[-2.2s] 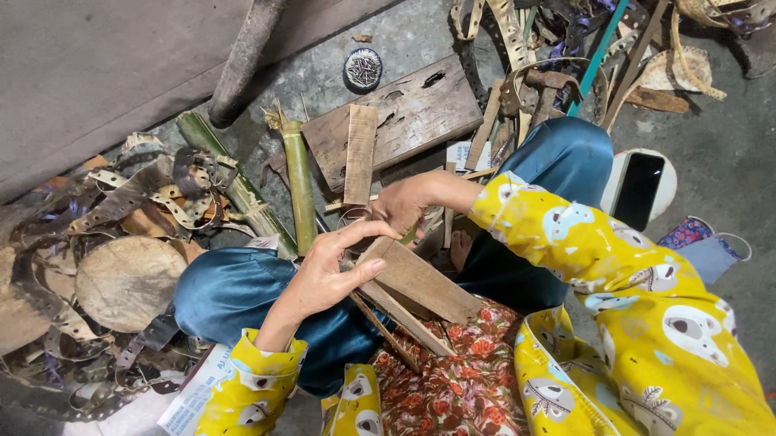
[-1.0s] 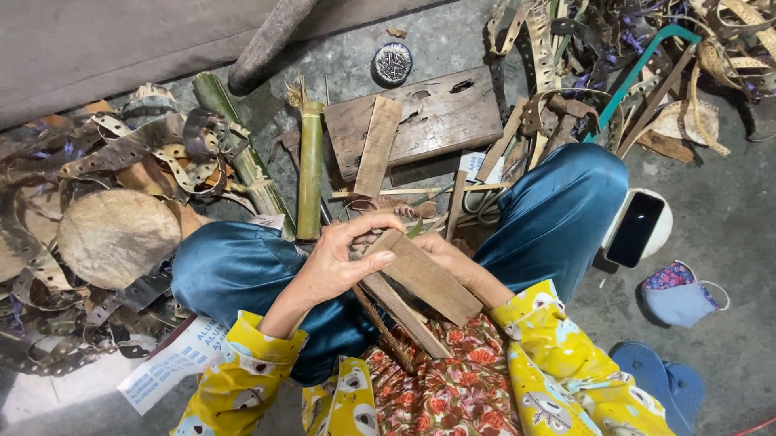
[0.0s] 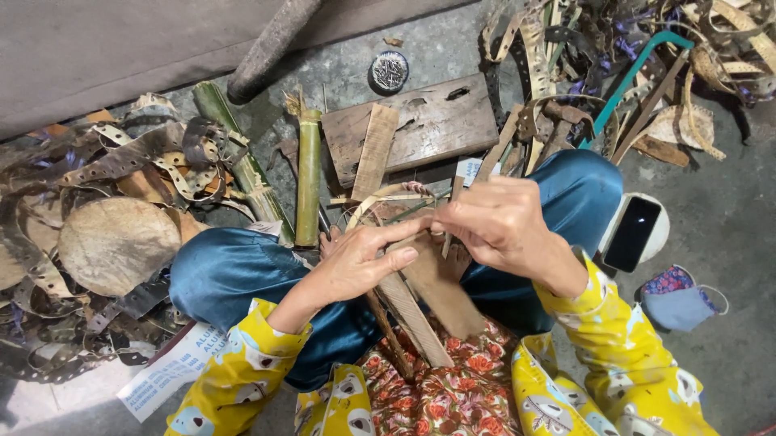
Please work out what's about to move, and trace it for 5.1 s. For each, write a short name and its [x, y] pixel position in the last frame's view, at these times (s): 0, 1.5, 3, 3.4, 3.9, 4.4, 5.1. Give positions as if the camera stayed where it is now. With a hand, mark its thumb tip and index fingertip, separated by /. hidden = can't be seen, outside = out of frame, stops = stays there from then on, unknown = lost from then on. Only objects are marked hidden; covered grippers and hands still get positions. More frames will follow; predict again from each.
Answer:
bamboo hoop with tied wooden slats: [415, 281] [408, 278] [412, 217] [413, 216] [414, 216] [416, 203] [404, 210]
left hand: [417, 251]/[433, 216] [416, 237]/[432, 226] [415, 229]/[383, 189] [408, 232]/[390, 197] [412, 226]/[391, 190] [406, 200]/[377, 157] [430, 252]/[338, 165]

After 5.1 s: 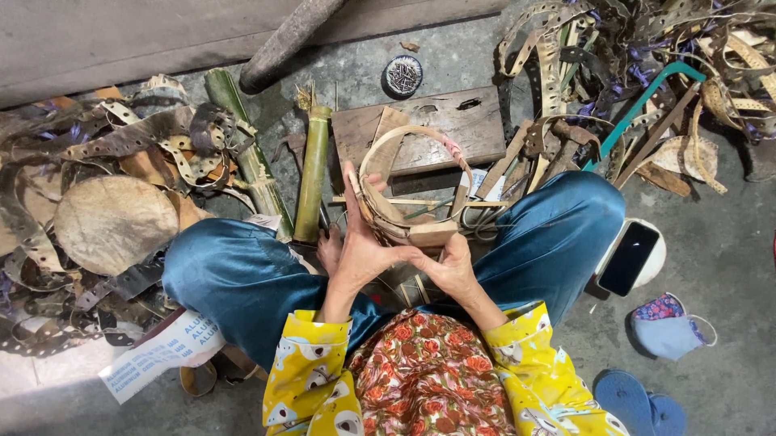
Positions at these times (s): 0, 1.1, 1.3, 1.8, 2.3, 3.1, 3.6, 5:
bamboo hoop with tied wooden slats: [406, 216] [414, 233] [415, 235] [424, 228] [414, 230] [409, 240] [413, 249] [425, 233]
left hand: [429, 260]/[344, 165] [380, 200]/[377, 185] [365, 192]/[371, 167] [355, 184]/[360, 166] [426, 208]/[435, 194] [425, 217]/[435, 206] [431, 224]/[430, 229] [435, 198]/[446, 200]
right hand: [408, 250]/[416, 235] [407, 237]/[426, 205] [408, 239]/[426, 205] [415, 226]/[434, 193] [405, 243]/[413, 216] [458, 203]/[443, 197] [467, 196]/[452, 215] [493, 151]/[474, 167]

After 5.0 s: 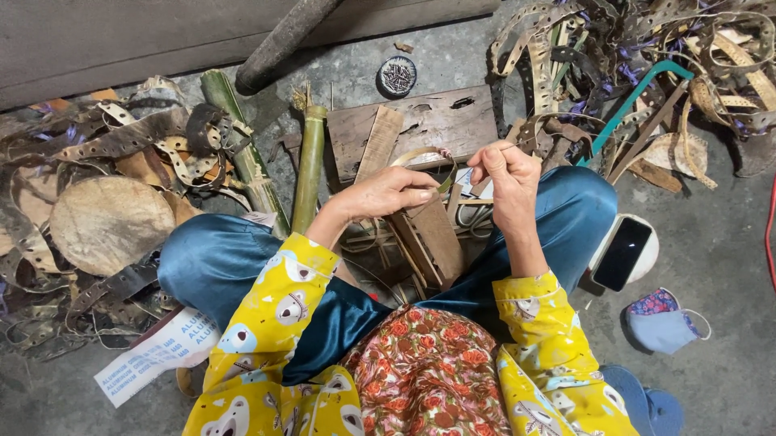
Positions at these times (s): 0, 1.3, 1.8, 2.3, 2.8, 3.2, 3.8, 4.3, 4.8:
bamboo hoop with tied wooden slats: [421, 228] [396, 200] [395, 217] [363, 149] [344, 185] [345, 176] [376, 188] [376, 198] [384, 203]
flat tapered wooden slat: [377, 149] [377, 149] [377, 149] [377, 149] [377, 149] [416, 147] [426, 172] [423, 175] [432, 177]
left hand: [430, 193]/[441, 196] [446, 205]/[431, 187] [435, 210]/[424, 203] [384, 127]/[381, 120] [357, 148]/[377, 140] [352, 135]/[373, 133] [373, 127]/[381, 145] [377, 120]/[364, 147] [384, 125]/[373, 153]
right hand: [487, 145]/[469, 162] [483, 146]/[467, 162] [446, 171]/[441, 197] [431, 132]/[422, 111] [388, 194]/[398, 196] [428, 182]/[430, 173] [452, 214]/[444, 201] [452, 226]/[448, 214] [465, 227]/[459, 216]

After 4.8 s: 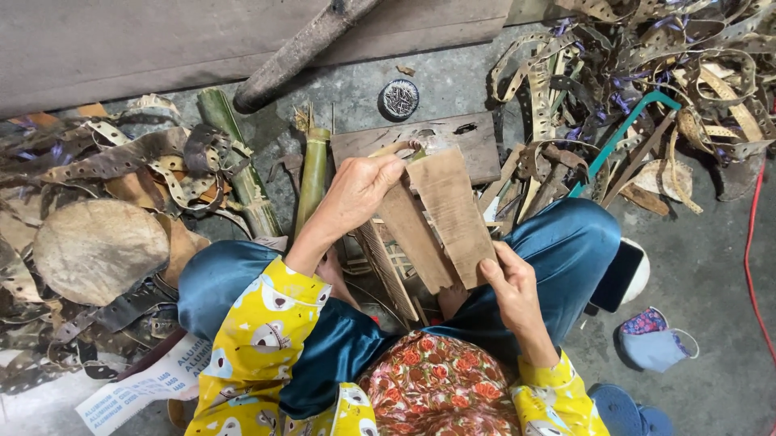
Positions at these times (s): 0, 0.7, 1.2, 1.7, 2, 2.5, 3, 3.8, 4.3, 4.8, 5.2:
bamboo hoop with tied wooden slats: [400, 239] [395, 244] [411, 285] [429, 332] [449, 349] [455, 348] [451, 344] [455, 340] [453, 341] [425, 339] [405, 312]
flat tapered wooden slat: [452, 217] [442, 225] [474, 296] [506, 353] [539, 400] [552, 402] [541, 400] [540, 393] [537, 396] [507, 378] [467, 326]
left hand: [401, 162]/[388, 187] [412, 182]/[398, 196] [430, 245]/[413, 259] [443, 309]/[431, 318] [479, 353]/[453, 356] [497, 360]/[465, 357] [491, 353]/[467, 353] [482, 355]/[469, 346] [480, 350]/[471, 338] [461, 325]/[445, 316] [421, 265]/[417, 271]
right hand: [478, 260]/[470, 247] [468, 265]/[460, 250] [487, 310]/[469, 269] [526, 260]/[489, 268] [545, 283]/[495, 278] [457, 258]/[468, 282] [512, 194]/[504, 197] [721, 160]/[714, 154] [585, 187]/[556, 192] [448, 307]/[459, 297] [427, 236]/[436, 243]

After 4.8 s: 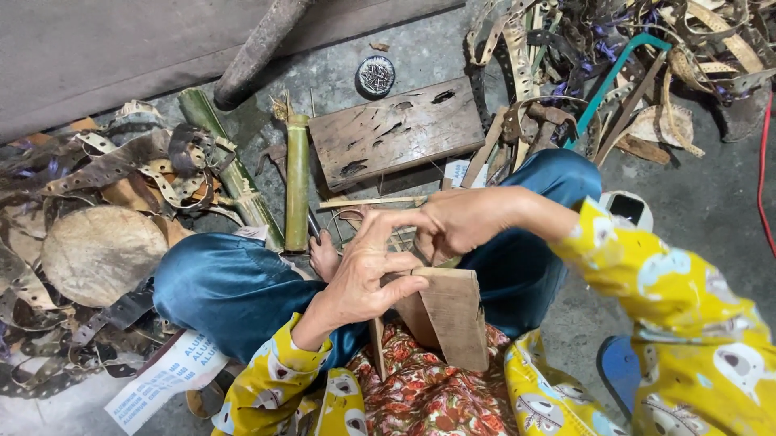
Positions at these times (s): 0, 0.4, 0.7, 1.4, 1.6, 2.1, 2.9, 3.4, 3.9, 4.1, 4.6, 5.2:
bamboo hoop with tied wooden slats: [404, 303] [383, 279] [377, 264] [367, 278] [359, 279] [369, 249] [385, 272] [376, 276] [370, 269] [369, 272] [364, 211] [367, 232]
flat tapered wooden slat: [453, 316] [433, 278] [423, 259] [407, 259] [396, 257] [414, 227] [439, 262] [428, 262] [421, 253] [423, 257] [422, 255] [419, 250]
left hand: [428, 281]/[417, 277] [393, 231]/[393, 238] [373, 211]/[376, 222] [352, 223]/[359, 231] [339, 226]/[338, 241] [358, 190]/[364, 197] [378, 216]/[384, 224] [368, 222]/[389, 214] [373, 244]/[385, 220] [384, 253]/[391, 226] [381, 258]/[391, 231] [379, 211]/[390, 195]
right hand: [428, 272]/[439, 262] [403, 205]/[414, 212] [410, 234]/[391, 224] [470, 260]/[473, 267] [622, 183]/[638, 191] [679, 129]/[715, 102] [438, 258]/[440, 243] [420, 257]/[451, 261] [431, 255]/[450, 254] [431, 258]/[451, 258] [435, 263]/[455, 258] [445, 206]/[445, 217]

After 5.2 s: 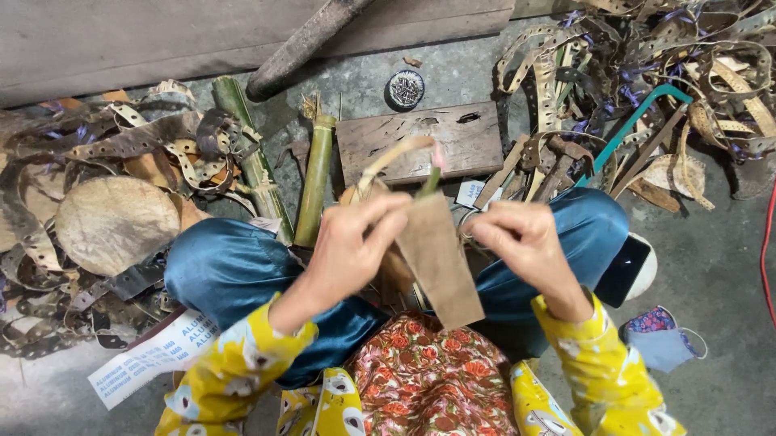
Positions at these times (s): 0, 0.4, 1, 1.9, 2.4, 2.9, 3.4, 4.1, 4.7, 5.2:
bamboo hoop with tied wooden slats: [388, 236] [403, 170] [403, 177] [391, 224] [395, 268] [410, 255] [382, 198] [393, 182] [380, 191] [396, 166]
flat tapered wooden slat: [436, 260] [456, 170] [447, 189] [421, 237] [429, 299] [439, 275] [405, 218] [417, 216] [412, 213] [438, 195]
left hand: [402, 217]/[415, 204] [410, 109]/[404, 123] [420, 137]/[430, 135] [423, 184]/[424, 185] [449, 219]/[459, 220] [452, 214]/[456, 195] [406, 171]/[403, 171] [423, 140]/[424, 96] [416, 137]/[421, 98] [413, 65]/[423, 55]
right hand: [466, 221]/[464, 232] [478, 116]/[473, 126] [483, 133]/[480, 143] [476, 185]/[483, 195] [449, 220]/[463, 225] [454, 200]/[456, 203] [426, 153]/[427, 167] [438, 113]/[438, 153] [404, 115]/[416, 148] [433, 92]/[431, 116]

